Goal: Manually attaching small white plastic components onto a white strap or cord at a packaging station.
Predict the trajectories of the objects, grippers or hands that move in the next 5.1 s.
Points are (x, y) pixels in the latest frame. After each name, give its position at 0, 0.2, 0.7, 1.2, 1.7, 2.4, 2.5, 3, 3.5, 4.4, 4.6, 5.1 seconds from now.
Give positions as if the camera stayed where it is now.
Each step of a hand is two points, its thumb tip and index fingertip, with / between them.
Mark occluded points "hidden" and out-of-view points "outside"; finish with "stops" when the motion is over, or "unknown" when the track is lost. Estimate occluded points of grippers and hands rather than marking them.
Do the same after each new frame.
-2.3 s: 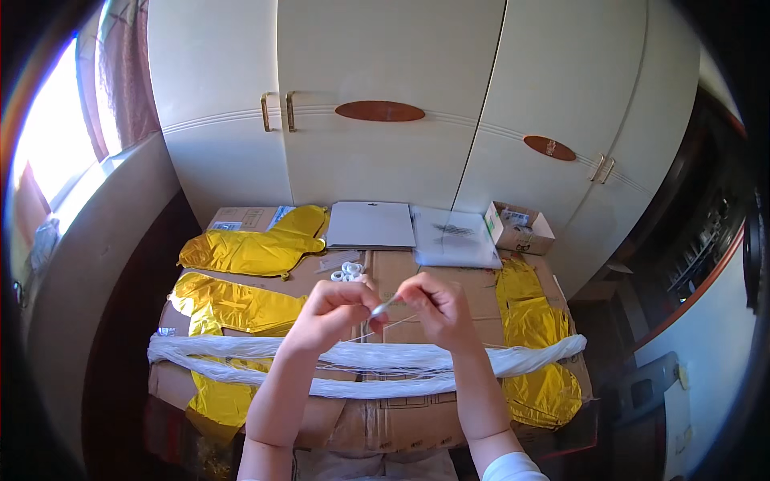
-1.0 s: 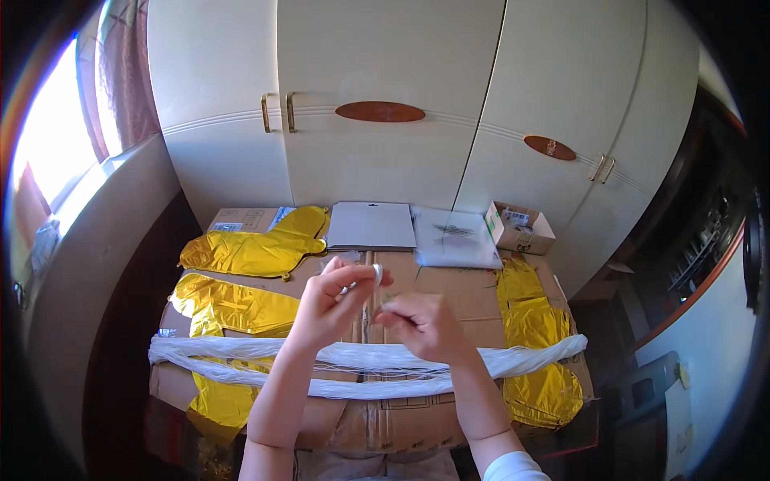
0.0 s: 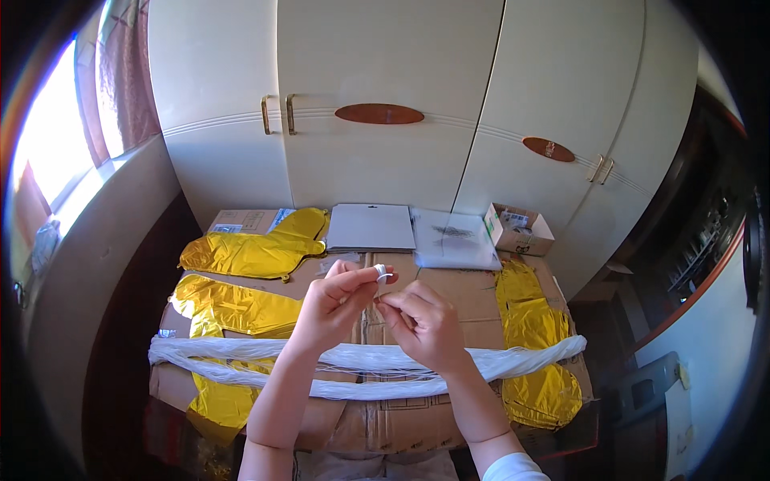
white string coil: (381, 273) (388, 282) (393, 293) (399, 303) (386, 281) (395, 278) (391, 280) (396, 312) (388, 294) (346, 272) stops
left hand: (374, 287)/(384, 272) (383, 293)/(388, 278) (388, 305)/(390, 295) (395, 308)/(403, 311) (382, 291)/(396, 283) (391, 292)/(400, 275) (392, 293)/(398, 279) (397, 326)/(400, 317) (387, 298)/(370, 290) (342, 272)/(340, 271) (340, 277)/(338, 272) (337, 273)/(334, 268)
right hand: (382, 307)/(384, 299) (388, 307)/(391, 300) (404, 302)/(401, 292) (408, 298)/(403, 290) (400, 289)/(391, 274) (401, 293)/(401, 287) (405, 298)/(403, 292) (407, 317)/(404, 302) (397, 295)/(391, 286) (349, 267)/(347, 265) (350, 268)/(349, 268) (353, 270)/(353, 270)

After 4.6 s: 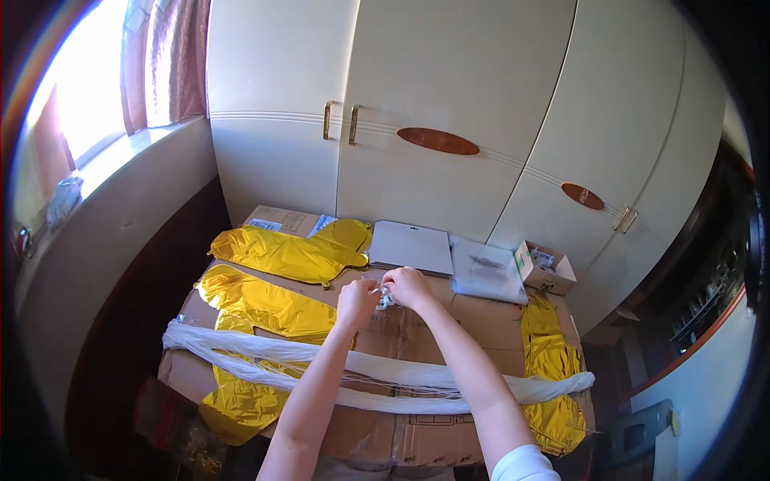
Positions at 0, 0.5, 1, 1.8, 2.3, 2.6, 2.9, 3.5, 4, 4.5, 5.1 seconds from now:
white string coil: hidden hidden hidden hidden (440, 331) (442, 323) (446, 314) (427, 294) (430, 262) (442, 316) (439, 299)
left hand: (378, 290)/(376, 284) (376, 285)/(372, 280) (372, 261)/(369, 246) (396, 272)/(396, 266) (434, 339)/(425, 336) (467, 335)/(466, 336) (424, 303)/(438, 305) (416, 295)/(437, 299) (435, 283)/(440, 278) (439, 304)/(424, 307) (436, 290)/(445, 312)
right hand: (388, 283)/(386, 282) (388, 285)/(388, 285) (400, 352)/(398, 348) (415, 363)/(417, 361) (452, 332)/(450, 321) (439, 354)/(429, 326) (459, 337)/(444, 337) (450, 334)/(448, 341) (443, 334)/(444, 334) (452, 335)/(450, 335) (443, 328)/(443, 329)

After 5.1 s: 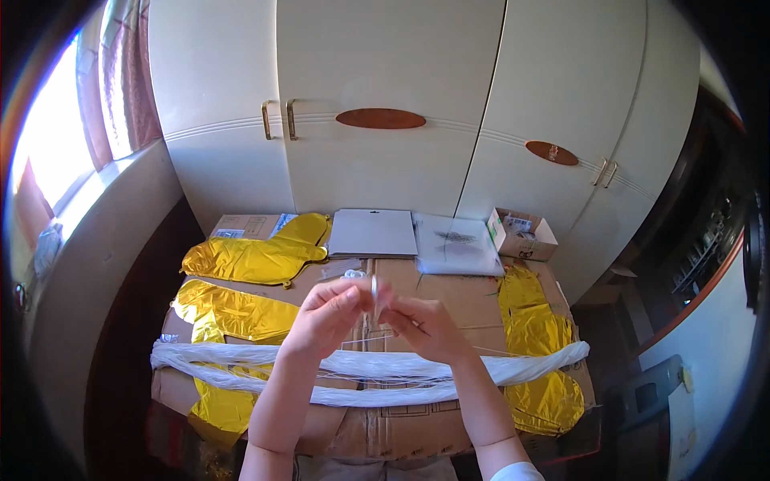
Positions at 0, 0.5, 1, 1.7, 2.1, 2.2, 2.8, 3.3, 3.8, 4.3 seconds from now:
white string coil: (374, 289) (382, 289) (385, 322) (380, 299) (379, 286) (390, 311) (390, 288) (399, 290) (398, 303) (398, 303)
left hand: (364, 280)/(377, 304) (372, 296)/(383, 293) (370, 329)/(386, 336) (377, 310)/(392, 306) (373, 301)/(383, 304) (369, 306)/(379, 309) (382, 303)/(389, 295) (387, 303)/(403, 287) (392, 317)/(395, 305) (387, 307)/(399, 310)
right hand: (386, 319)/(389, 319) (397, 324)/(397, 324) (403, 309)/(403, 309) (396, 319)/(398, 320) (401, 320)/(400, 318) (408, 314)/(407, 314) (397, 323)/(395, 322) (398, 309)/(400, 303) (401, 313)/(412, 312) (404, 297)/(405, 293)

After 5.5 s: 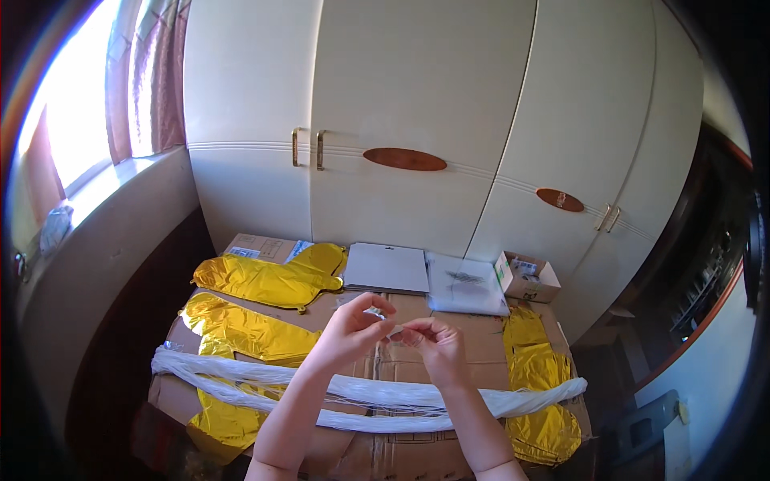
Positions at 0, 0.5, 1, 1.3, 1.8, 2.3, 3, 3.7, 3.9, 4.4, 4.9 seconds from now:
white string coil: (396, 334) (367, 332) stops
white string coil: hidden hidden hidden hidden hidden hidden hidden (384, 383) (387, 381) (392, 382) (420, 359)
left hand: (391, 322)/(390, 315) (317, 284)/(319, 280) (319, 287)/(323, 284) (322, 287)/(321, 284) (333, 309)/(336, 302) (345, 309)/(345, 309) (389, 340)/(386, 336) (378, 388)/(380, 381) (380, 389)/(381, 382) (389, 387)/(384, 386) (426, 356)/(428, 348)
right hand: (405, 330)/(402, 326) (367, 328)/(368, 327) (370, 323)/(370, 326) (372, 353)/(370, 348) (368, 381)/(368, 378) (373, 382)/(372, 379) (388, 383)/(387, 378) (389, 385)/(394, 381) (394, 382)/(397, 378) (399, 393)/(399, 379) (398, 378)/(383, 338)

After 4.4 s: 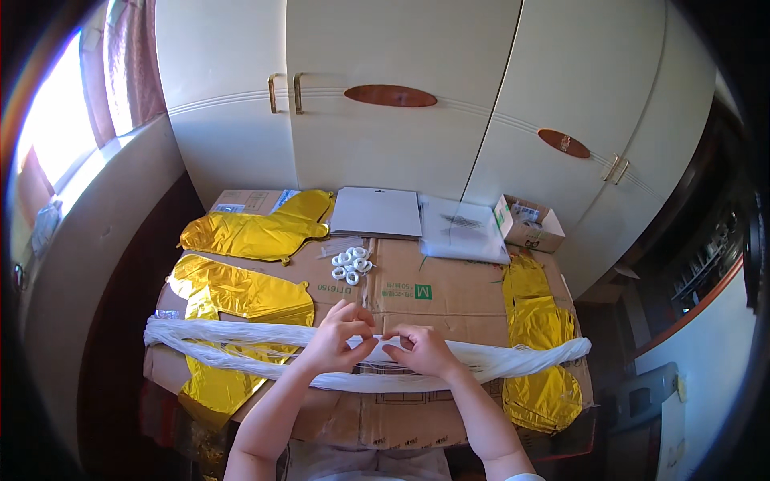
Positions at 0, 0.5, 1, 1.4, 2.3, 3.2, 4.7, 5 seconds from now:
white string coil: (378, 337) (399, 312) (364, 289) (383, 275) (376, 271) (379, 271) (381, 259) (377, 268)
left hand: (373, 343)/(368, 341) (404, 309)/(406, 299) (327, 269)/(350, 265) (356, 254)/(348, 263) (365, 260)/(363, 253) (368, 263)/(372, 263) (370, 267)/(384, 274) (375, 284)/(390, 283)
right hand: (386, 348)/(387, 333) (376, 334)/(360, 288) (388, 317)/(381, 319) (447, 289)/(435, 301) (397, 319)/(401, 321) (402, 306)/(403, 309) (390, 309)/(390, 305) (398, 299)/(399, 297)

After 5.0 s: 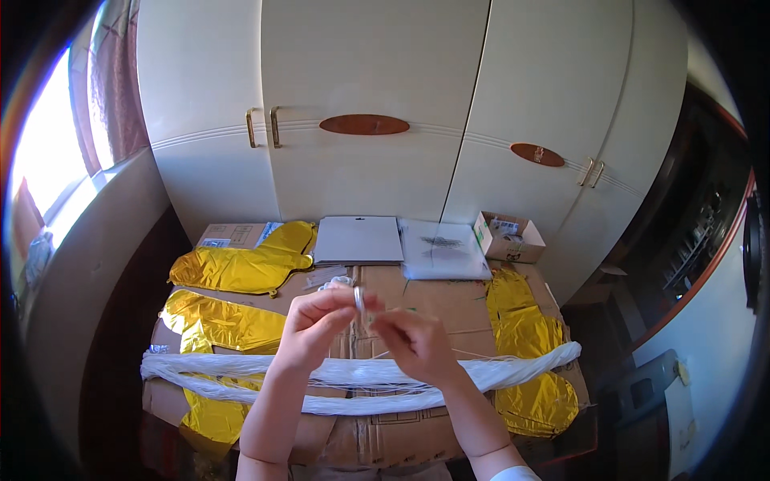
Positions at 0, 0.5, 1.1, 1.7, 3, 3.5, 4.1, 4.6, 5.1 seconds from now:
white string coil: (359, 298) (366, 299) (379, 312) (386, 327) (384, 309) (383, 311) (374, 319) (341, 293) (337, 284)
left hand: (357, 314)/(371, 312) (355, 306)/(365, 300) (371, 323)/(387, 317) (371, 329)/(380, 328) (375, 314)/(386, 319) (380, 317)/(386, 314) (371, 327)/(374, 327) (319, 283)/(311, 268) (255, 262)/(253, 256)
right hand: (381, 326)/(382, 324) (392, 334)/(385, 334) (380, 330)/(375, 327) (403, 317)/(399, 317) (397, 306)/(395, 299) (394, 318)/(388, 302) (383, 325)/(382, 318) (349, 288)/(348, 286) (338, 291)/(340, 289)

